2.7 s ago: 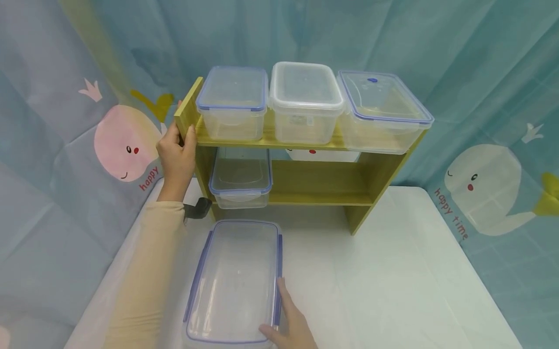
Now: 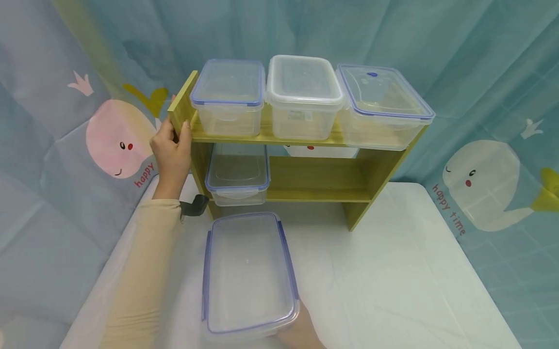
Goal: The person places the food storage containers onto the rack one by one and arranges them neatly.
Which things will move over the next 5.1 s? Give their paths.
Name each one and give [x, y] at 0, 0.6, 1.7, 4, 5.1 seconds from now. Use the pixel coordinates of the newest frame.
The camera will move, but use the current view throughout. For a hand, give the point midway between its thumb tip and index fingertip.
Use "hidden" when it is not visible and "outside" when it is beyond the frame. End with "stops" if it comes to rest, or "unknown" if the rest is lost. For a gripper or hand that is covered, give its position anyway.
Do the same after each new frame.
large clear food container with blue clips: [250, 277] [251, 278] [258, 274] [345, 206] hidden
right hand: [267, 307] [268, 309] [281, 302] [380, 246] unknown

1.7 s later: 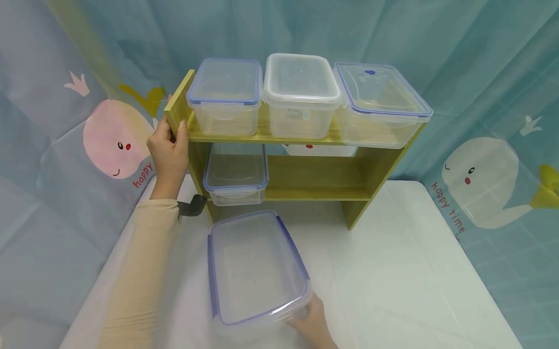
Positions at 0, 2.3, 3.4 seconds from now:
large clear food container with blue clips: [257, 273] [343, 205] hidden
right hand: [280, 302] [378, 245] unknown

